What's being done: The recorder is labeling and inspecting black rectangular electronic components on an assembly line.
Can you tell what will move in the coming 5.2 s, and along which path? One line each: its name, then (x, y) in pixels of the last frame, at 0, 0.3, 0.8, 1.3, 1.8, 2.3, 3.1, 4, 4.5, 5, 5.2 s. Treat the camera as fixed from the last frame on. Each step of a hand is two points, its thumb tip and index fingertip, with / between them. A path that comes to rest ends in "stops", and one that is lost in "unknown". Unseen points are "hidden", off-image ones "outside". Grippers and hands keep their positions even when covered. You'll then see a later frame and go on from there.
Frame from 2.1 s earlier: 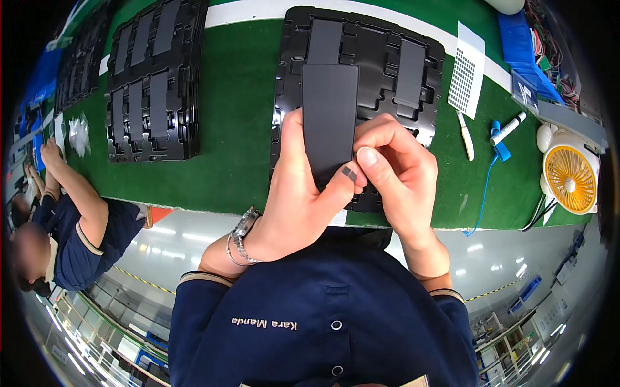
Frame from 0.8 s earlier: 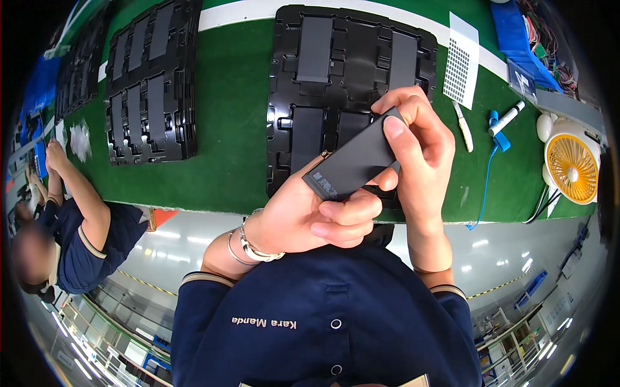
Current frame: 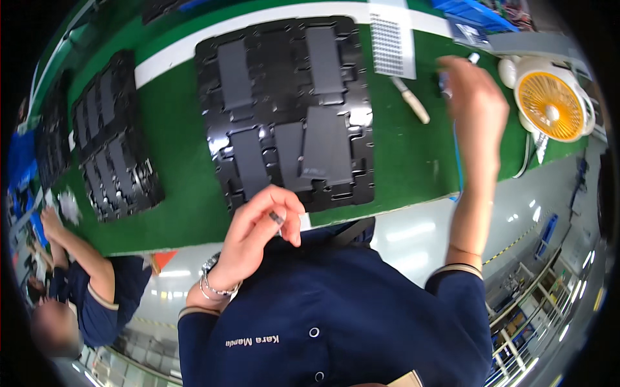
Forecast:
white marker pen: (463, 70) (487, 89) (389, 240) (460, 184) (342, 173) (352, 181) (343, 168) stops
white marker cap: (474, 58) (436, 110) (328, 234) (275, 213) (277, 161) stops
left hand: (279, 208)/(299, 210) (286, 209)/(292, 199) (343, 257)/(325, 234) (298, 234)/(289, 217) (294, 172)/(300, 153) (295, 170)/(298, 159) stops
right hand: (448, 78)/(446, 63) (485, 75)/(483, 66) (344, 250)/(351, 236) (483, 174)/(468, 160) (342, 186)/(346, 145) (347, 200)/(344, 171) (333, 159)/(345, 163) stops

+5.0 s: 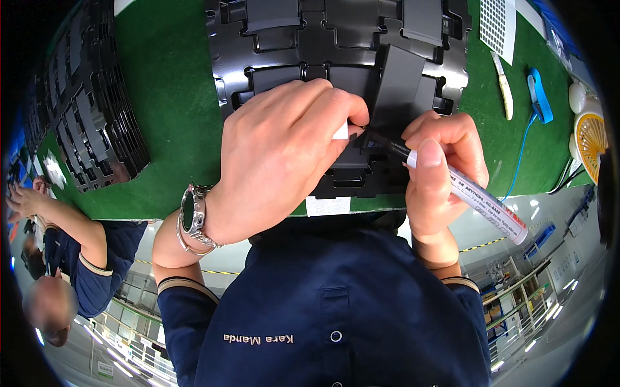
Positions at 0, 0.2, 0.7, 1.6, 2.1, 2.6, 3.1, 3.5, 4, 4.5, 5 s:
black rectangular component: (395, 101) (395, 100) (396, 100) (391, 101) (391, 101) (391, 101) (391, 101) (391, 101) (383, 108) (408, 95) outside
white marker pen: (462, 188) (462, 188) (467, 193) (501, 175) (482, 199) (463, 212) (562, 178) (560, 153) (554, 123) stops
white marker cap: (341, 131) (342, 131) (340, 131) (282, 131) (362, 197) (383, 234) (544, 116) (556, 115) (565, 114) stops
right hand: (415, 142)/(418, 141) (420, 147)/(422, 141) (436, 164)/(440, 139) (528, 190)/(482, 150) (485, 198)/(454, 183) (456, 229)/(441, 218) (565, 170)/(559, 150) (546, 112)/(558, 95) (368, 71)/(400, 41) (423, 63)/(424, 54) outside

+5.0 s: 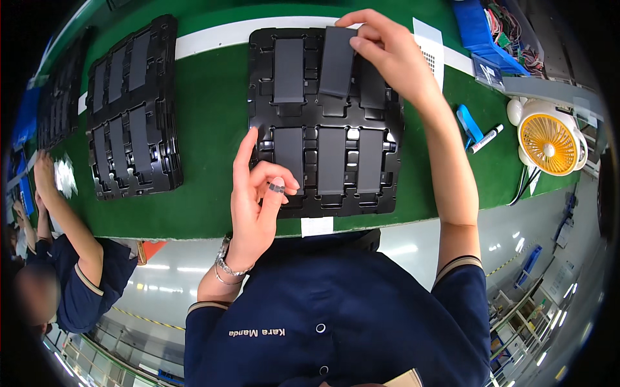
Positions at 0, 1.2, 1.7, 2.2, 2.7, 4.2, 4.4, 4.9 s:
black rectangular component: (373, 87) (308, 144) (308, 149) (313, 148) (304, 140) (328, 159) (348, 182) (335, 167)
left hand: (281, 175)/(254, 130) (309, 148)/(320, 128) (333, 181)/(310, 134) (331, 181)/(308, 127) (329, 175)/(299, 125) (327, 165)/(344, 154) (352, 175)/(380, 202) (333, 167)/(353, 170)
right hand: (354, 42)/(343, 25) (366, 166)/(366, 161) (340, 169)/(338, 171) (338, 170)/(344, 166) (343, 157)/(336, 158) (371, 140)/(356, 126) (362, 145)/(362, 150) (372, 140)/(368, 132)

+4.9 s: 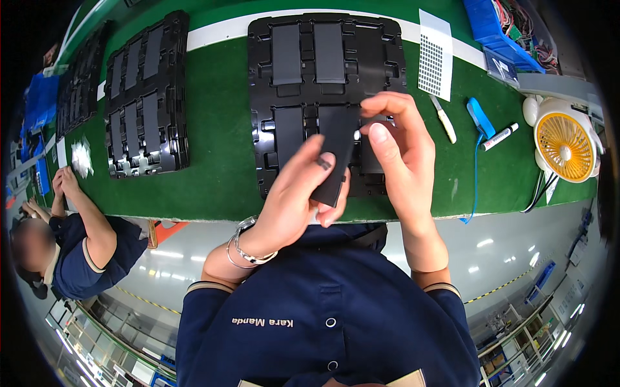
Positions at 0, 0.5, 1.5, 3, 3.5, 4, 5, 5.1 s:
black rectangular component: (328, 52) (328, 52) (328, 52) (328, 52) (328, 52) (328, 52) (133, 57) (133, 57)
black rectangular component: (334, 155) (303, 137) (370, 49) (118, 48) (118, 48) (118, 48) (159, 36) (158, 35)
black plastic component tray: (328, 99) (328, 99) (327, 97) (125, 101) (121, 97) (121, 97) (151, 87) (150, 86)
stack of black plastic trays: (146, 98) (146, 98) (146, 98) (146, 98) (146, 98) (146, 98) (163, 87) (162, 86)
left hand: (326, 151)/(349, 156) (303, 155)/(291, 125) (268, 144)/(240, 110) (105, 136)/(101, 126) (115, 135)/(109, 125) (127, 133)/(117, 123) (159, 110)/(144, 98) (159, 108)/(144, 96)
right hand: (366, 124)/(364, 117) (330, 152)/(328, 161) (387, 39)/(395, 15) (398, 77)/(397, 61) (392, 87)/(390, 71) (390, 88)/(389, 74) stops

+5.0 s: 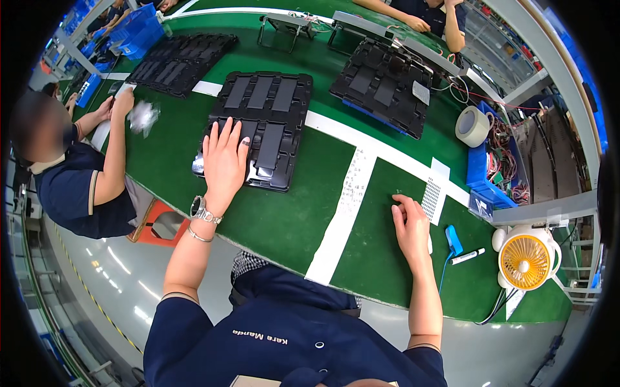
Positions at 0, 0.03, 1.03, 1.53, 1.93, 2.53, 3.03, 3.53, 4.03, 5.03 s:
black rectangular component: (260, 92) (259, 92) (283, 62) stops
black rectangular component: (285, 95) (285, 93) (303, 66) stops
black plastic component tray: (256, 122) (255, 121) (274, 86) stops
stack of black plastic trays: (256, 128) (255, 126) (273, 91) stops
white-handled tweezers: (429, 242) (429, 242) (429, 242) (429, 242) (429, 242) (428, 226) (426, 214) (425, 213) (422, 206) hidden
left hand: (243, 141)/(237, 124) (244, 140)/(237, 122) (251, 91)/(252, 78) (271, 108)/(275, 82) (278, 119)/(275, 89) (281, 126)/(287, 114) (306, 144)/(305, 142) (311, 144)/(308, 146) (309, 142)/(313, 147) (310, 145)/(317, 148)
right hand: (395, 208)/(397, 198) (395, 208)/(397, 198) (391, 213)/(393, 205) (412, 206)/(413, 201) (456, 212)/(457, 213) (420, 229)/(425, 227) (425, 214)/(427, 212) (425, 212)/(426, 214) (425, 209)/(423, 203) (410, 214)/(409, 209)

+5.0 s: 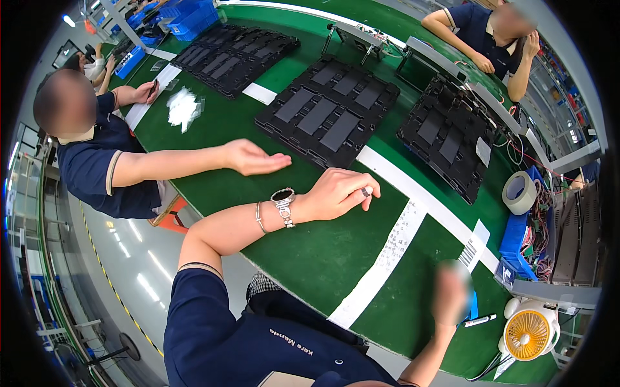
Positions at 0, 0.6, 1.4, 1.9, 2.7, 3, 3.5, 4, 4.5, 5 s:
white-handled tweezers: hidden (454, 275) (453, 295) (447, 292) (432, 278) (417, 269) (405, 248) (395, 260) (386, 269) (381, 275)
left hand: (365, 189)/(371, 193) (372, 190)/(375, 195) (371, 191)/(375, 196) (367, 190)/(372, 195) (369, 206)/(368, 205) (367, 207)/(373, 209) (374, 210)/(380, 213) (372, 210)/(376, 208) (367, 214)/(375, 210) (368, 214)/(375, 210)
right hand: (442, 274)/(442, 269) (450, 278)/(449, 270) (448, 282)/(447, 286) (440, 280)/(441, 283) (430, 276)/(433, 266) (416, 270)/(418, 262) (401, 248)/(403, 241) (388, 259)/(396, 247) (380, 271)/(390, 254) (375, 277)/(385, 261)

